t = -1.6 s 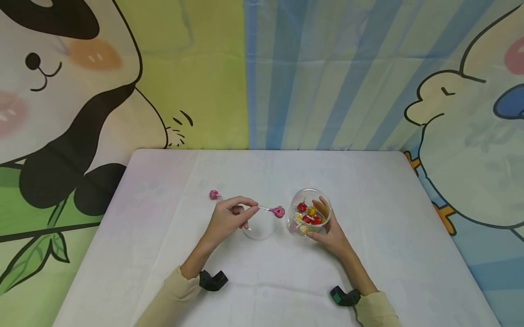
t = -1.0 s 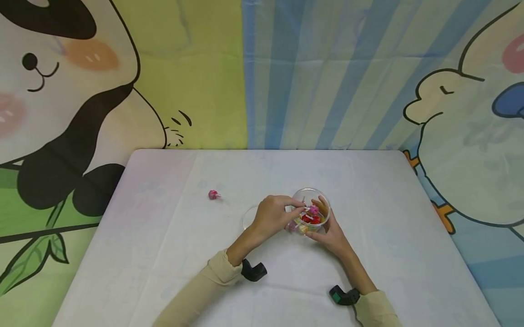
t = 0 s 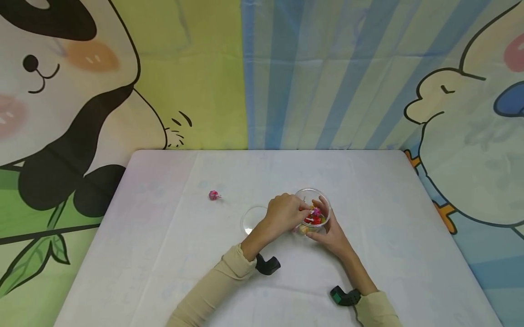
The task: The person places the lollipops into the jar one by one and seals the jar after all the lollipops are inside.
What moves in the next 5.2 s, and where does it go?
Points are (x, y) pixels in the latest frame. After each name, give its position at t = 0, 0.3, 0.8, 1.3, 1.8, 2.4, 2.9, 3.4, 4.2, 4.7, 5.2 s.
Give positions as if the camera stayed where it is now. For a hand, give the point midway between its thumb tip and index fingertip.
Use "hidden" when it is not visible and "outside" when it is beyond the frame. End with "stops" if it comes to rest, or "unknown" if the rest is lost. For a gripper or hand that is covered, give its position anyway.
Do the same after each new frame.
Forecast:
pink lollipop: (214, 195) (214, 195) (214, 195) (214, 195) (215, 196) (216, 196) (206, 196) (212, 199) (245, 208) (299, 205) (314, 213)
left hand: (309, 211) (308, 210) (299, 203) (243, 207) (225, 196) (219, 195) (190, 205) (195, 207) (233, 203) (284, 202) (308, 211)

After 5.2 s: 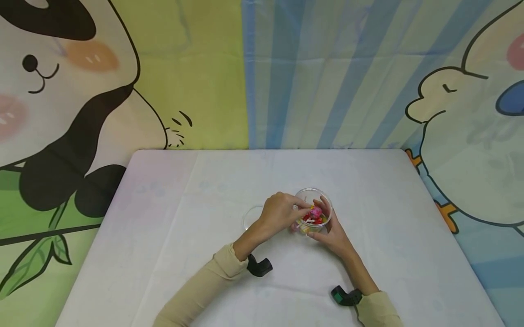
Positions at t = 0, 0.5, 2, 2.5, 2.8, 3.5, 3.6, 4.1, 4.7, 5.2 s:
clear round jar lid: (260, 223) (260, 223) (260, 223) (260, 223) (259, 223) (259, 221) (259, 221) (263, 216) (269, 211) (280, 199)
left hand: (309, 211) (307, 211) (246, 209) (249, 223) (250, 224) (253, 222) (253, 220) (257, 215) (265, 208) (281, 197)

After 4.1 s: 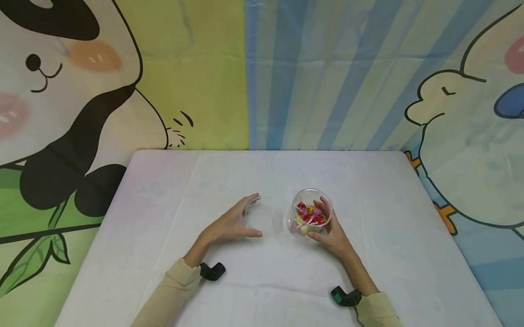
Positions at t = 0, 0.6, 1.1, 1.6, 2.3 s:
clear round jar lid: (264, 216) (270, 211) (281, 199) (314, 205) (313, 207)
left hand: (258, 215) (266, 209) (282, 197) (316, 211) (309, 216)

